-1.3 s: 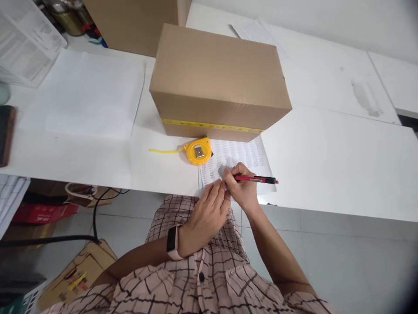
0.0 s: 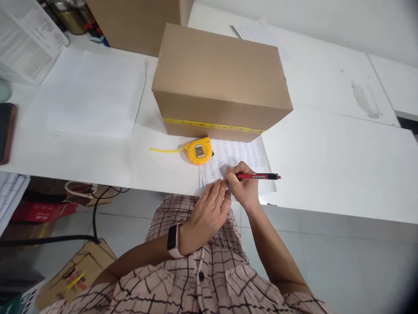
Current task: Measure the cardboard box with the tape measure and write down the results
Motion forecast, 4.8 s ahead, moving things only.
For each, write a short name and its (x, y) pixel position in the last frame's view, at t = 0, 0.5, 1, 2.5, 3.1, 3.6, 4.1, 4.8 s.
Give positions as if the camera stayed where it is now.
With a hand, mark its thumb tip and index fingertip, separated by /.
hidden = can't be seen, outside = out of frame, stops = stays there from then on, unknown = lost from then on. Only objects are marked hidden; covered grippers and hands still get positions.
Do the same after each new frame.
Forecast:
yellow tape measure: (200, 151) (200, 151) (200, 151) (189, 45) (112, 35) (116, 36) (162, 121) (236, 175)
red and black pen: (255, 176) (255, 176) (256, 177) (240, 164) stops
left hand: (229, 207)/(228, 190) (228, 207)/(228, 190) (229, 207)/(228, 190) outside/(197, 11) outside/(127, 24) outside/(130, 32) (177, 78)/(195, 98) (251, 150)/(244, 155)
right hand: (228, 168)/(236, 179) (229, 167)/(236, 179) (229, 168)/(236, 179) (339, 18)/(306, 81) (273, 56)/(279, 71) (262, 64)/(271, 81) outside/(285, 1) (241, 12)/(242, 36)

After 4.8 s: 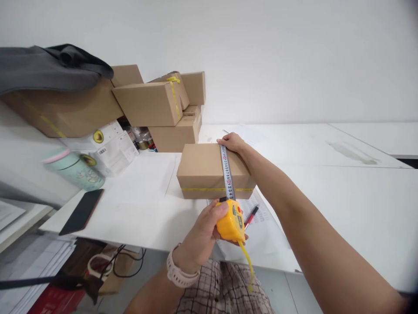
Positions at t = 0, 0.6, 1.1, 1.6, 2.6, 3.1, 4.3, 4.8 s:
yellow tape measure: (231, 221) (178, 200) (184, 165) (226, 219) (234, 224) (227, 229) (237, 265) (222, 237)
cardboard box with yellow tape stripe: (215, 171) (215, 171) (224, 160) (222, 157) (220, 151) (221, 151) (225, 168) (225, 168)
left hand: (228, 202)/(235, 207) (177, 197)/(174, 188) (185, 157)/(185, 156) (228, 211)/(225, 201) (238, 221)/(234, 207) (229, 230)/(227, 211) (243, 289)/(233, 234) (232, 256)/(214, 214)
right hand: (221, 142)/(225, 146) (261, 151)/(248, 153) (239, 137)/(243, 143) unknown

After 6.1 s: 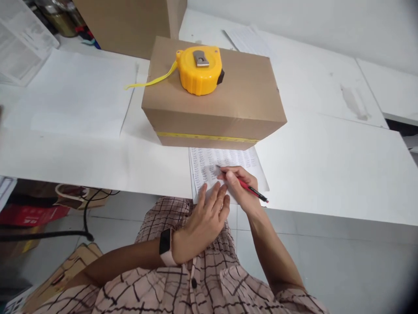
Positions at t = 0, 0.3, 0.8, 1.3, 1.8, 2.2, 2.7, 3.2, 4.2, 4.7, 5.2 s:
yellow tape measure: (200, 70) (200, 70) (200, 70) (200, 70) (200, 70) (200, 70) (200, 70) (200, 70) (200, 70) (200, 70) (206, 59)
red and black pen: (245, 185) (251, 180) (253, 178) (253, 178) (255, 178) (254, 177) (256, 177) (257, 176) (257, 176) (247, 176) (240, 168)
left hand: (226, 217)/(228, 196) (228, 214)/(228, 198) (230, 209)/(233, 194) (230, 208)/(233, 195) (229, 208)/(233, 195) (229, 208)/(232, 195) (229, 208)/(233, 195) (229, 208)/(233, 195) (229, 209)/(233, 196) (235, 218)/(236, 198) (219, 81)/(207, 26)
right hand: (231, 173)/(226, 174) (224, 171)/(232, 175) (227, 171)/(237, 180) (226, 171)/(237, 180) (228, 171)/(238, 179) (228, 171)/(238, 179) (229, 171)/(239, 179) (230, 170)/(239, 179) (231, 169)/(240, 178) (254, 170)/(247, 162) (261, 171)/(258, 160)

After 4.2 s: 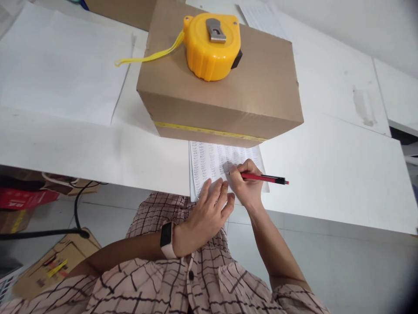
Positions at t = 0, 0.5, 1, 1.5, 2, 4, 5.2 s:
yellow tape measure: (212, 46) (212, 46) (221, 31) (271, 86) outside (145, 241) (212, 194)
red and black pen: (259, 177) (248, 174) (237, 162) stops
left hand: (227, 208)/(232, 195) (234, 221)/(236, 200) (235, 63)/outside unknown
right hand: (233, 168)/(241, 178) (256, 170)/(250, 161) (264, 171)/(262, 160) unknown

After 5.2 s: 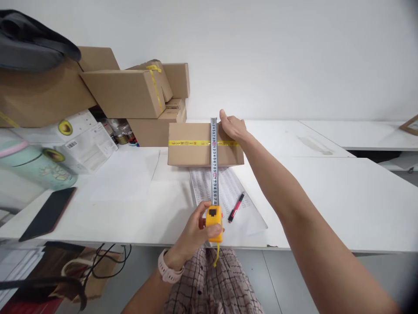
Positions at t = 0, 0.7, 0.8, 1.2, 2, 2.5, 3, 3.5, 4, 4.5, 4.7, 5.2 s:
yellow tape measure: (214, 223) (217, 224) (217, 224) (208, 235) (213, 259) (202, 202) stops
red and black pen: (236, 207) (236, 207) (236, 207) (236, 207) (236, 207) (237, 208) (247, 206) (262, 217) (256, 209) stops
cardboard box with yellow tape stripe: hidden (206, 144) (206, 144) (205, 152) (205, 162) stops
left hand: (222, 224)/(215, 207) (226, 227)/(218, 211) (225, 226)/(218, 210) (217, 244)/(210, 217) (220, 279)/(214, 226) (209, 215)/(204, 190) (213, 222)/(217, 207) (245, 263)/(240, 231) (246, 252)/(244, 229) stops

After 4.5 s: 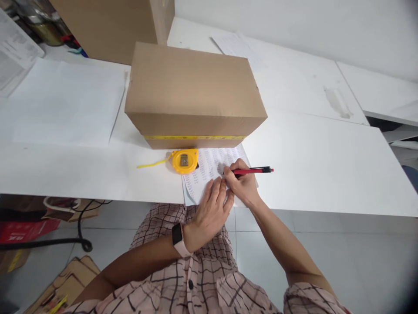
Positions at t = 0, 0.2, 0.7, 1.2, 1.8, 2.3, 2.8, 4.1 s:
red and black pen: (248, 170) (248, 170) (247, 171) (248, 170) (248, 170) (249, 170) (249, 169) (236, 179)
left hand: (226, 206)/(231, 189) (227, 206)/(231, 190) (227, 206)/(231, 190) (227, 205)/(230, 190) (227, 205)/(231, 190) (227, 205)/(231, 190) (227, 206)/(231, 189) (192, 173)/(191, 154)
right hand: (224, 167)/(233, 175) (224, 167)/(233, 175) (224, 168)/(233, 176) (225, 167)/(233, 175) (226, 168)/(234, 175) (226, 167)/(234, 174) (227, 167)/(235, 174) (248, 166)/(240, 157)

